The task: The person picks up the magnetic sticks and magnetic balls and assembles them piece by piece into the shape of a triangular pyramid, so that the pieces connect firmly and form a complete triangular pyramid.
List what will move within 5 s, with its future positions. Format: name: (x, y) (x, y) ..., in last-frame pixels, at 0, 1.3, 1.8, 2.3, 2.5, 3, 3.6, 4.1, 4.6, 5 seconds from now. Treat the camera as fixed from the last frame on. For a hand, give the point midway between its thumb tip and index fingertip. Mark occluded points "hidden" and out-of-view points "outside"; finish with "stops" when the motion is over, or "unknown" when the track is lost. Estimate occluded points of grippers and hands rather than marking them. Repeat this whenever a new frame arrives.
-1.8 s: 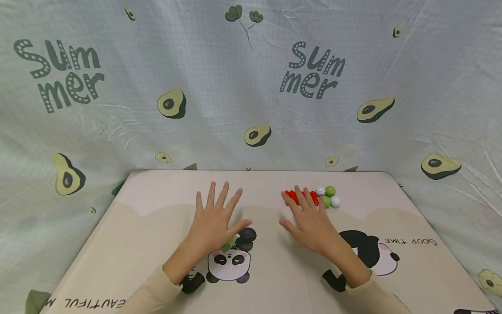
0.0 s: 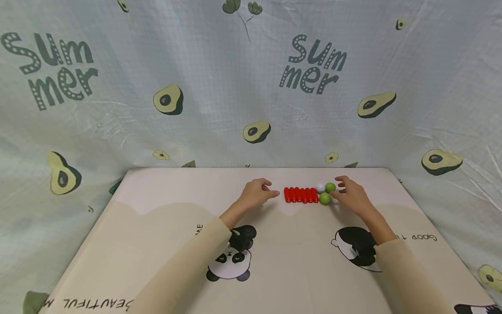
red magnetic stick: (287, 194) (287, 194) (286, 194) (286, 194) (285, 193) (278, 190) (261, 194) (254, 206) (251, 217) (250, 219)
white magnetic ball: (335, 200) (338, 201) (338, 201) (338, 201) (338, 201) (342, 199) (314, 198) (292, 208) (281, 219) (279, 222)
left hand: (272, 189) (284, 193) (284, 194) (282, 194) (282, 192) (275, 189) (258, 198) (251, 209) (248, 219) (247, 222)
right hand: (329, 185) (333, 197) (332, 197) (332, 197) (332, 196) (336, 193) (308, 196) (285, 207) (275, 217) (273, 220)

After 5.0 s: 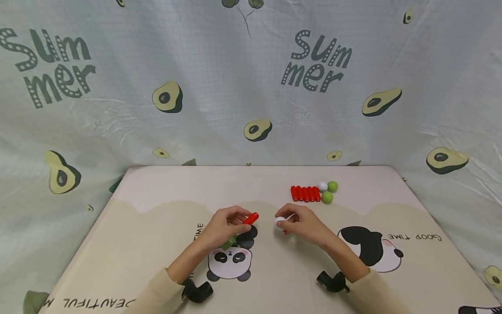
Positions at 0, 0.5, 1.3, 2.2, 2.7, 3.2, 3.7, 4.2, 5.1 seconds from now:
red magnetic stick: (251, 219) (252, 224) (256, 227) (258, 230) (258, 230) (258, 230) (258, 231) (258, 231) (257, 237)
white magnetic ball: (281, 222) (281, 225) (278, 227) (276, 228) (276, 228) (276, 228) (275, 229) (275, 231) (271, 239)
left hand: (248, 222) (249, 227) (252, 229) (255, 233) (254, 232) (255, 232) (255, 233) (253, 234) (250, 238)
right hand: (274, 220) (274, 223) (273, 226) (271, 229) (271, 229) (271, 229) (271, 230) (270, 231) (278, 226)

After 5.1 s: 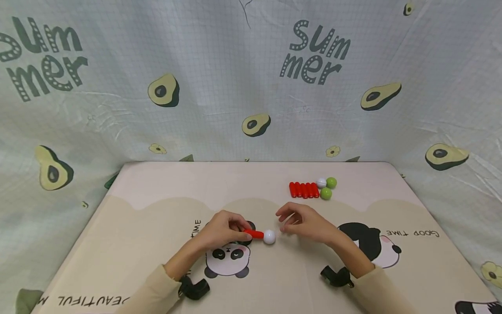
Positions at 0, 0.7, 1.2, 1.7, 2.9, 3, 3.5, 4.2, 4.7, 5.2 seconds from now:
red magnetic stick: (316, 190) (316, 190) (316, 190) (316, 190) (316, 190) (316, 190) (316, 190) (315, 188) (315, 181) (299, 189)
right hand: (276, 223) (307, 193) (325, 180) (323, 178) (318, 182) (316, 182) (308, 187) (310, 187) (309, 181) (294, 189)

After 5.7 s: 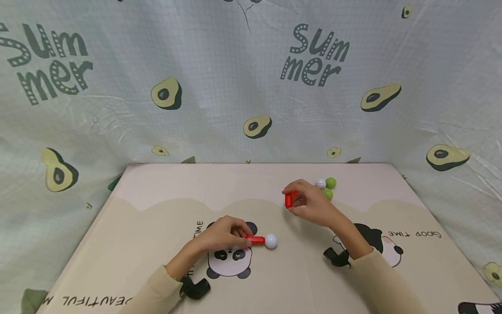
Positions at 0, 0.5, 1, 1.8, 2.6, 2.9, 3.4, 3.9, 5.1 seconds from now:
red magnetic stick: (256, 241) (256, 240) (255, 241) (255, 241) (255, 240) (254, 238) (249, 229) (251, 231) (254, 224)
white magnetic ball: (271, 241) (271, 241) (271, 241) (271, 241) (269, 244) (265, 247) (255, 245) stops
red magnetic stick: (289, 201) (282, 208) (280, 216) (273, 226) (272, 228) (274, 233) (269, 241) stops
left hand: (248, 242) (247, 242) (248, 242) (247, 242) (246, 240) (245, 234) (246, 225) (251, 239) (250, 242)
right hand: (283, 202) (276, 207) (275, 213) (270, 221) (269, 224) (271, 230) (270, 240) (270, 239) (319, 179)

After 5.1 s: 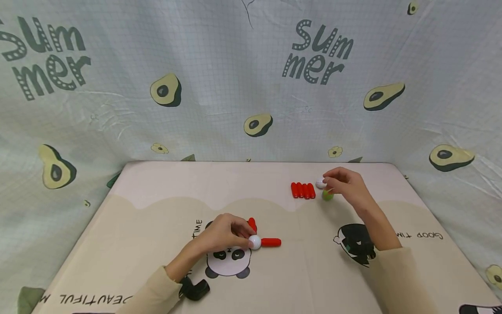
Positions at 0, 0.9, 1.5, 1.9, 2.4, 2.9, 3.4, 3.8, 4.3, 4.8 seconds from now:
red magnetic stick: (253, 226) (253, 226) (253, 226) (253, 226) (253, 226) (256, 221) (255, 218) stops
white magnetic ball: (254, 242) (257, 239) (257, 240) (257, 240) (256, 239) (256, 237) (255, 233) stops
red magnetic stick: (271, 242) (271, 242) (271, 242) (271, 242) (271, 242) (272, 240) (271, 234) (272, 230) stops
green magnetic ball: (327, 194) (326, 192) (325, 192) (321, 189) (305, 196) (294, 210) (289, 216) (289, 220) (287, 224) (286, 225)
left hand: (251, 242) (251, 240) (251, 240) (251, 240) (252, 239) (254, 237) (254, 233) stops
right hand: (321, 178) (323, 189) (321, 189) (316, 186) (302, 195) (291, 210) (286, 215) (285, 220) (283, 224) (283, 225)

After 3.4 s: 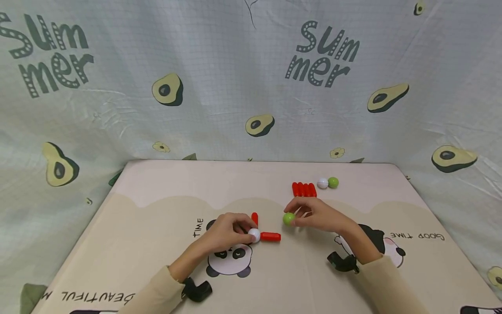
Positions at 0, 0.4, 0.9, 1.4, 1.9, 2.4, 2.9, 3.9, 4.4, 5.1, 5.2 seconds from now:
green magnetic ball: (289, 219) (288, 223) (286, 227) (286, 228) (286, 228) (284, 227) (282, 238) stops
right hand: (286, 218) (285, 223) (283, 227) (283, 228) (282, 227) (281, 227) (279, 236) (307, 193) (329, 172) (326, 183) (326, 184)

